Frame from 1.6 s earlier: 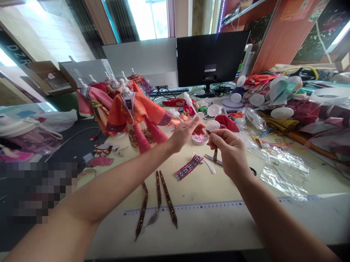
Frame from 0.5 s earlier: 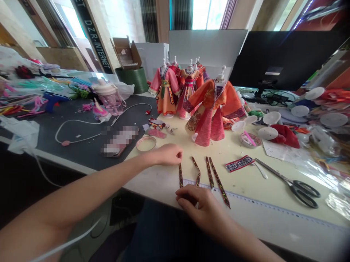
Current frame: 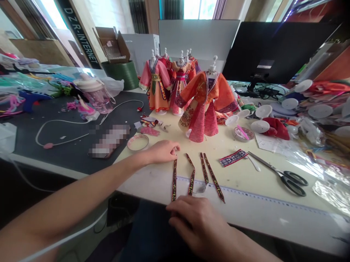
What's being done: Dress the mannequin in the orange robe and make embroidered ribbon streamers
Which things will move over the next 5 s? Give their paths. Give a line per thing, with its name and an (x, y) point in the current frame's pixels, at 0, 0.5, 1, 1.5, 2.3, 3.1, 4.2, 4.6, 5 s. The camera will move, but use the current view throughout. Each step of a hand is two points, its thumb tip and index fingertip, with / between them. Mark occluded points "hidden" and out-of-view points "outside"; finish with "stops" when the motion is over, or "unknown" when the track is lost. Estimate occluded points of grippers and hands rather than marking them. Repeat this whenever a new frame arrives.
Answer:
brown embroidered ribbon strip: (174, 182) (173, 178) (174, 183) (177, 185) (184, 159) (184, 159) (184, 156) (187, 159) (191, 160)
brown embroidered ribbon strip: (205, 172) (205, 172) (205, 172) (205, 172) (205, 172) (205, 174) (202, 183) stops
brown embroidered ribbon strip: (214, 178) (214, 178) (214, 178) (214, 178) (212, 184) (214, 187) (215, 185) (215, 190) (216, 191)
left hand: (175, 156)/(179, 153) (177, 152)/(180, 147) (176, 181)/(179, 171) (189, 195)/(191, 172) (200, 197)/(199, 183) (213, 216)/(213, 201) (202, 186)/(202, 167) (195, 196)/(194, 167) (195, 191)/(196, 167)
right hand: (173, 217)/(166, 211) (171, 203)/(169, 196) (197, 201)/(189, 191) (207, 203)/(199, 190) (221, 205)/(213, 187) (220, 188)/(210, 176) (212, 172)/(205, 165) (207, 176)/(200, 167) (208, 176)/(200, 168)

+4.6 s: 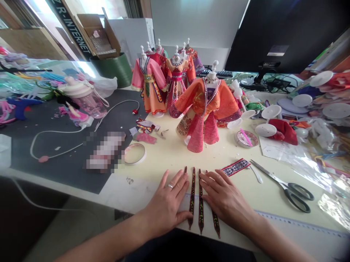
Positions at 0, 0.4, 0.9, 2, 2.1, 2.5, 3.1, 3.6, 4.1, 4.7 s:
brown embroidered ribbon strip: (185, 172) (190, 173) (191, 173) (183, 196) stops
brown embroidered ribbon strip: (192, 197) (192, 197) (194, 181) (192, 199) stops
brown embroidered ribbon strip: (214, 211) (214, 213) (214, 215) (213, 203) stops
roll of white tape: (134, 154) (134, 154) (134, 154) (134, 154) (134, 154) (139, 153) (144, 157) (135, 159) stops
left hand: (193, 216)/(192, 183) (193, 212)/(194, 183) (202, 222)/(204, 191) (112, 141)/(113, 139) (121, 151)/(122, 147) (140, 162)/(139, 165) (149, 163)/(153, 156) (72, 146)/(56, 144) (81, 147)/(75, 154) (118, 157)/(117, 155)
right hand: (205, 193)/(199, 183) (206, 194)/(199, 185) (206, 192)/(198, 185) (217, 189)/(212, 182) (217, 188)/(212, 182) (218, 188)/(213, 182) (217, 187)/(213, 182) stops

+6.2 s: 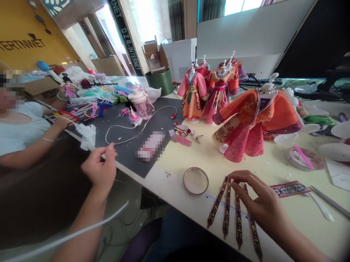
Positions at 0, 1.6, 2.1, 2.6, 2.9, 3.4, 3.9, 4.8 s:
roll of white tape: (196, 180) (196, 180) (196, 180) (196, 180) (199, 179) (204, 176) (228, 179) (228, 180)
scissors with red and yellow handles: hidden hidden hidden (140, 143) (223, 171) (295, 196) (276, 187) (300, 194)
right hand: (234, 184)/(231, 180) (254, 198)/(248, 193) (251, 198)/(246, 193) (222, 198)/(214, 183) (228, 191)/(229, 174) (269, 213)/(275, 201) (258, 196)/(263, 188) (264, 198)/(275, 195)

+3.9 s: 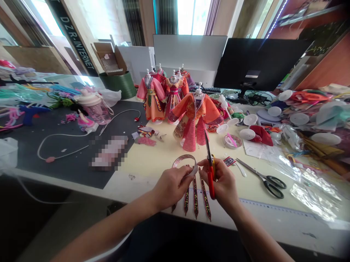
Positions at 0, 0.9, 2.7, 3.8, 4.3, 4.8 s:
roll of white tape: (184, 166) (184, 166) (208, 186) (171, 158) (172, 154) (174, 160)
scissors with red and yellow handles: (210, 161) (221, 161) (293, 201) (329, 224) (285, 145) (256, 130)
left hand: (193, 177)/(194, 174) (194, 173)/(196, 172) (222, 203)/(213, 182) (177, 160)/(173, 153) (176, 155)/(173, 149) (178, 160)/(178, 156)
right hand: (201, 171)/(204, 164) (204, 171)/(210, 166) (249, 201)/(251, 196) (285, 225)/(294, 219) (265, 152)/(274, 149) (244, 137)/(250, 137)

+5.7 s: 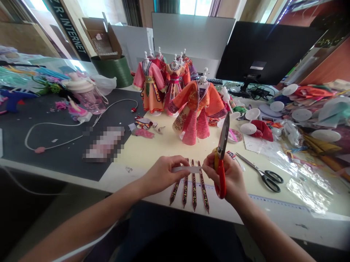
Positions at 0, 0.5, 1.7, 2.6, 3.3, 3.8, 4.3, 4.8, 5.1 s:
roll of white tape: (180, 168) (173, 167) (179, 173) (180, 175) (177, 174) (174, 172) (175, 172) (177, 175) (178, 175)
scissors with red and yellow handles: (220, 154) (236, 189) (221, 200) (221, 202) (222, 201) (226, 199) (221, 198) stops
left hand: (191, 172)/(191, 169) (182, 168)/(179, 174) (189, 177)/(186, 182) (189, 180)/(186, 184) (186, 178)/(183, 183) (183, 172)/(181, 177) (185, 175)/(182, 179) (188, 178)/(185, 182) (189, 179)/(186, 183)
right hand: (202, 166)/(209, 162) (236, 210)/(238, 198) (226, 222)/(231, 207) (227, 218)/(231, 211) (227, 219)/(235, 212) (236, 222)/(237, 208) (231, 214)/(232, 206) (231, 217)/(230, 204) (231, 217)/(230, 205)

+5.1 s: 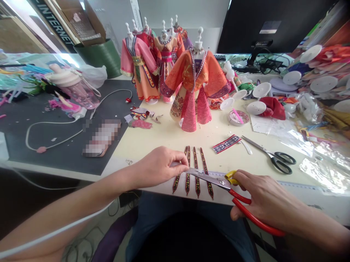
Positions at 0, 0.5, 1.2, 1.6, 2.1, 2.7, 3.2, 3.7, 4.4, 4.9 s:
roll of white tape: (176, 164) (176, 165) (177, 166) (177, 166) (177, 166) (175, 158) (179, 153) (182, 151) (184, 153) (186, 155)
scissors with red and yellow handles: (225, 185) (228, 185) (226, 186) (226, 187) (227, 187) (237, 182) (222, 180) (221, 176) (220, 173) (219, 173)
left hand: (188, 168)/(186, 172) (187, 167)/(185, 171) (190, 170)/(187, 173) (189, 170)/(188, 173) (189, 170)/(187, 173) (182, 157)/(182, 161) (183, 152)/(182, 154) (183, 148)/(180, 152) (184, 148)/(181, 154) (187, 151)/(183, 156)
right hand: (236, 203)/(236, 191) (238, 203)/(239, 192) (231, 207)/(234, 189) (234, 204)/(237, 192) (232, 206)/(240, 192) (240, 202)/(248, 192) (222, 198)/(234, 191) (217, 193)/(235, 191) (217, 191)/(233, 190) (217, 189)/(235, 191)

